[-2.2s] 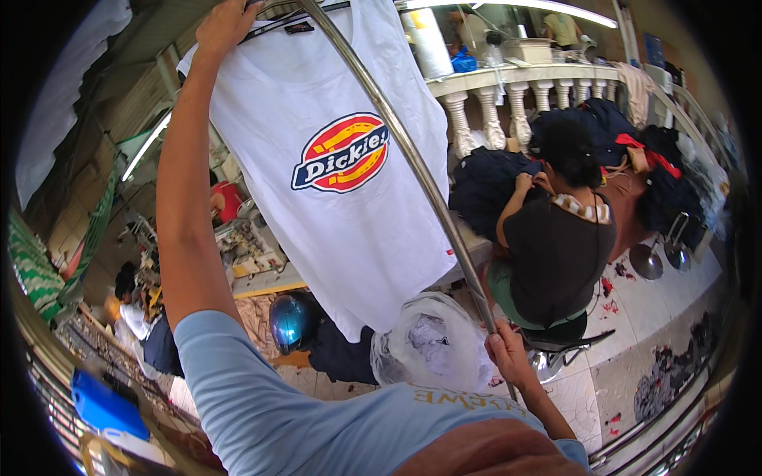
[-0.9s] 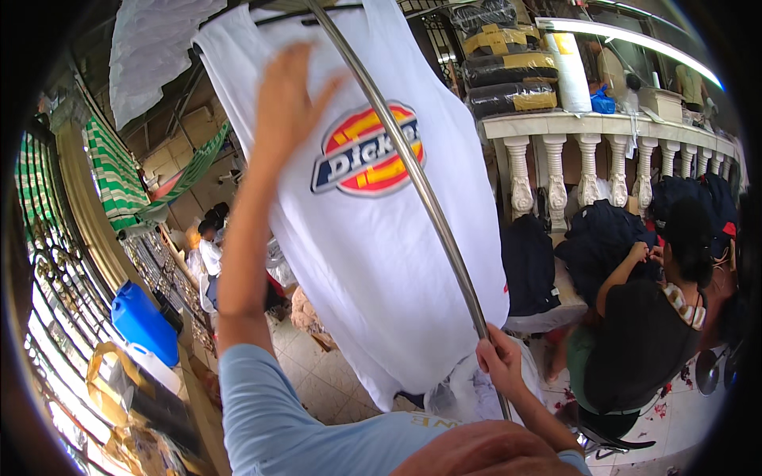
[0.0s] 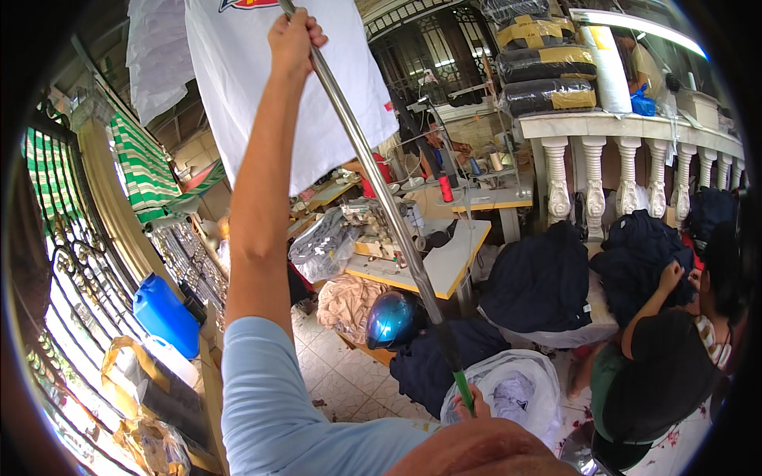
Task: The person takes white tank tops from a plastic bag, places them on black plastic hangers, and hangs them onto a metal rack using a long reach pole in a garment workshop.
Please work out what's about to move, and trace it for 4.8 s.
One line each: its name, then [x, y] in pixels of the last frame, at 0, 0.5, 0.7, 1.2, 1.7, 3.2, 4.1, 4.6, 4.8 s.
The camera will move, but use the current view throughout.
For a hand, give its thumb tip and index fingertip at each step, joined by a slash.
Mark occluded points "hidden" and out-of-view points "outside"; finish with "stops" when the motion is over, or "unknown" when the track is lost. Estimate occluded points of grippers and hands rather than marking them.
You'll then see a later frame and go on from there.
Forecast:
long metal reach pole with green handle: [387, 202] [329, 90] [294, 32] [278, 63] [274, 51] [422, 163] hidden hidden hidden
white Dickies tank top: [304, 71] [236, 13] hidden hidden hidden hidden hidden hidden hidden
left hand: [303, 7]/[306, 14] [309, 47]/[302, 46] [333, 159]/[314, 132] [321, 374]/[317, 365] [340, 421]/[342, 423] [370, 137]/[422, 110] outside outside [507, 458]/[511, 459]
right hand: [459, 404]/[463, 385] [421, 279]/[413, 273] [382, 184]/[373, 178] [300, 75]/[296, 81] [287, 45]/[285, 49] [451, 332]/[452, 325] unknown

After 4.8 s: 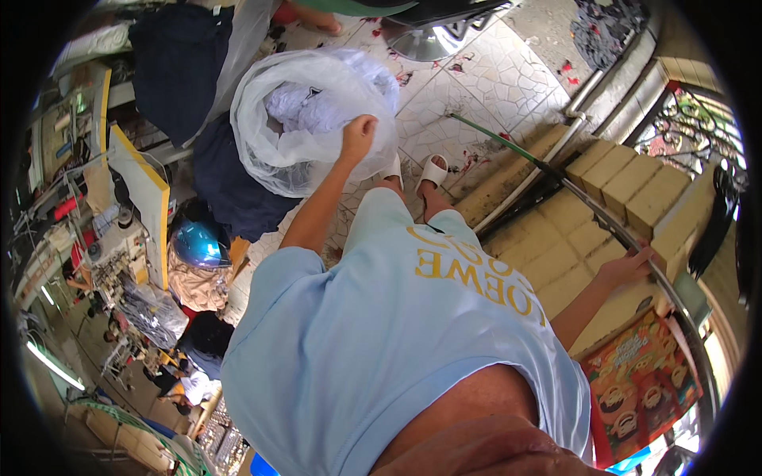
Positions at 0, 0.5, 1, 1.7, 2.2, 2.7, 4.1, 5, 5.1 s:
long metal reach pole with green handle: [601, 214] [621, 222] stops
white Dickies tank top: [307, 105] [316, 106] [294, 104] [240, 137] [334, 198] [322, 221] [448, 353] outside [528, 456]
left hand: [372, 125]/[375, 120] [309, 104]/[300, 92] [295, 111]/[290, 108] [281, 203]/[238, 143] [187, 120]/[184, 58] unknown
right hand: [648, 250]/[649, 245] [508, 224]/[502, 227] [421, 142]/[420, 140] [260, 100]/[255, 58] [536, 69]/[508, 18] unknown

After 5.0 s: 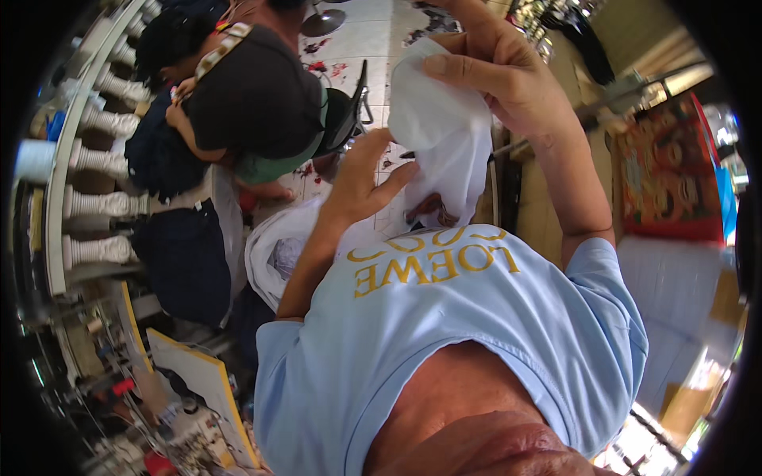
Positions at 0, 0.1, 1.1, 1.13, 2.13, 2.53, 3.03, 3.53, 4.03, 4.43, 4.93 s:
white Dickies tank top: [446, 149] [423, 118] [386, 159] [382, 162] [346, 164] [266, 191] [278, 181] [229, 201] [235, 188] [232, 193] [233, 206]
black plastic hanger: hidden hidden hidden hidden hidden hidden [565, 19] outside outside [142, 109] [106, 150]
left hand: [409, 171]/[403, 137] [408, 164]/[401, 139] [288, 186]/[291, 162] [289, 190]/[293, 168] [170, 199]/[172, 169] [113, 227]/[97, 210] [90, 243]/[96, 263] [87, 242]/[74, 227] [92, 159]/[100, 127] [87, 133]/[88, 119] [81, 128]/[64, 146]
right hand: [437, 79]/[401, 8] [410, 42]/outside outside outside [482, 52]/[472, 36] [563, 26]/[569, 22] [578, 34]/[581, 33] outside unknown

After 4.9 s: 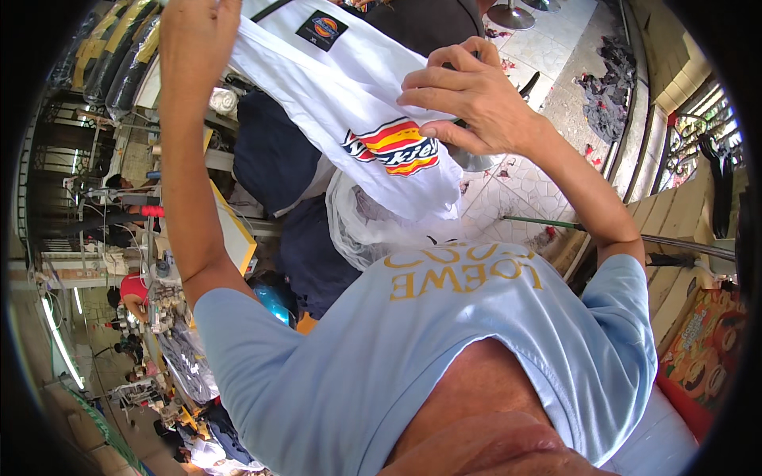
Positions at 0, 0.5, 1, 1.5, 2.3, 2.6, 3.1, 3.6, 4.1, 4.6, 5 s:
white Dickies tank top: [369, 125] [364, 161] [344, 162] [371, 188] [374, 169] [379, 141] [381, 145] [427, 133] [498, 143] [499, 131] [459, 127]
black plastic hanger: [272, 8] [279, 64] [257, 79] [278, 80] [306, 37] [311, 26] [343, 39] [501, 60] [612, 90] [601, 84] [607, 85]
left hand: outside [238, 108]/[223, 104] [227, 128]/[217, 122] [266, 121]/[249, 116] [259, 119]/[249, 100] [243, 74]/[245, 62] [294, 112]/[289, 95] [393, 157]/[382, 134] [381, 32]/[365, 30] [397, 77]/[404, 67] [405, 116]/[376, 96]
right hand: [425, 124]/[417, 89] [445, 50]/[444, 46] [451, 49]/[450, 41] [406, 65]/[353, 18] [422, 11]/outside outside [428, 23]/[409, 9] [566, 81]/[563, 62] [641, 116]/[644, 98] [627, 115]/[629, 100] [627, 125]/[633, 108]

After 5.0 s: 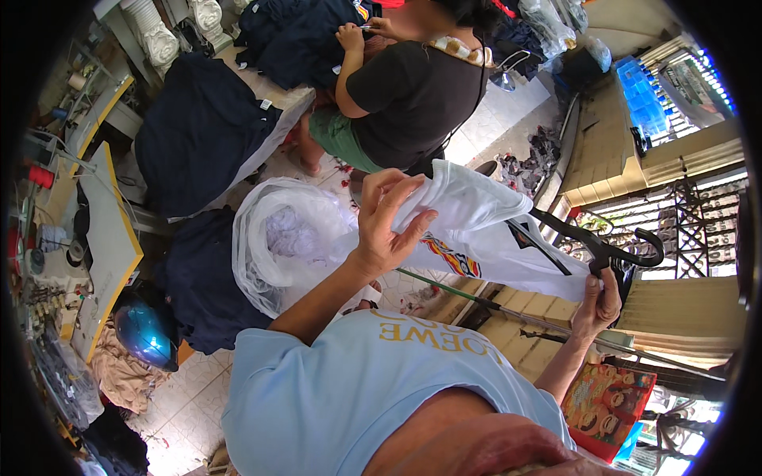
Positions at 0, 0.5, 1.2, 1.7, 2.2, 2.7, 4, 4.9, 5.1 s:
white Dickies tank top: [470, 238] [453, 278] [479, 269] [468, 270] [483, 303] [483, 309] [487, 192] [430, 137] [341, 123]
black plastic hanger: [589, 244] [590, 275] [608, 276] [605, 298] [583, 296] [560, 289] outside hidden hidden
left hand: [432, 211]/[421, 177] [420, 241]/[412, 228] [388, 273]/[382, 261] [395, 236]/[394, 218] [512, 247]/[536, 213] [514, 258]/[533, 243] outside unknown
right hand: [590, 278]/[599, 268] [590, 314]/[601, 303] [608, 315]/[617, 307] [598, 340]/[610, 331] [578, 342]/[590, 333] [563, 330]/[573, 321] [509, 269]/[520, 247] [485, 257]/[493, 238] [506, 283]/[515, 269]

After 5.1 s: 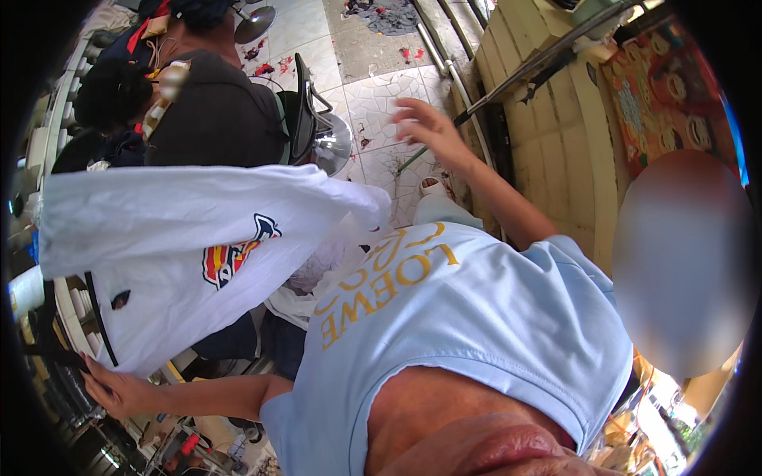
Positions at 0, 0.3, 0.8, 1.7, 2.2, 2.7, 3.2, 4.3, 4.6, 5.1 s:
long metal reach pole with green handle: [524, 69] [506, 90] [398, 48] [207, 253] [222, 312] [233, 326] [228, 376] outside outside hidden
white Dickies tank top: [214, 244] [213, 261] [211, 267] [180, 357] [167, 390] [205, 416] [221, 451] hidden hidden hidden
black plastic hanger: [54, 339] [74, 386] [87, 405] hidden hidden hidden hidden hidden hidden hidden
left hand: [88, 363]/[83, 358] [108, 406]/[102, 402] [114, 442]/[104, 435] unknown
right hand: [406, 130]/[404, 108] [496, 86]/[516, 78] [397, 78]/[390, 67] [322, 171]/[323, 177] [327, 182]/[340, 181] [329, 191]/[345, 189] [313, 239]/[332, 235] [334, 287]/[324, 296] [326, 331]/[331, 326] outside

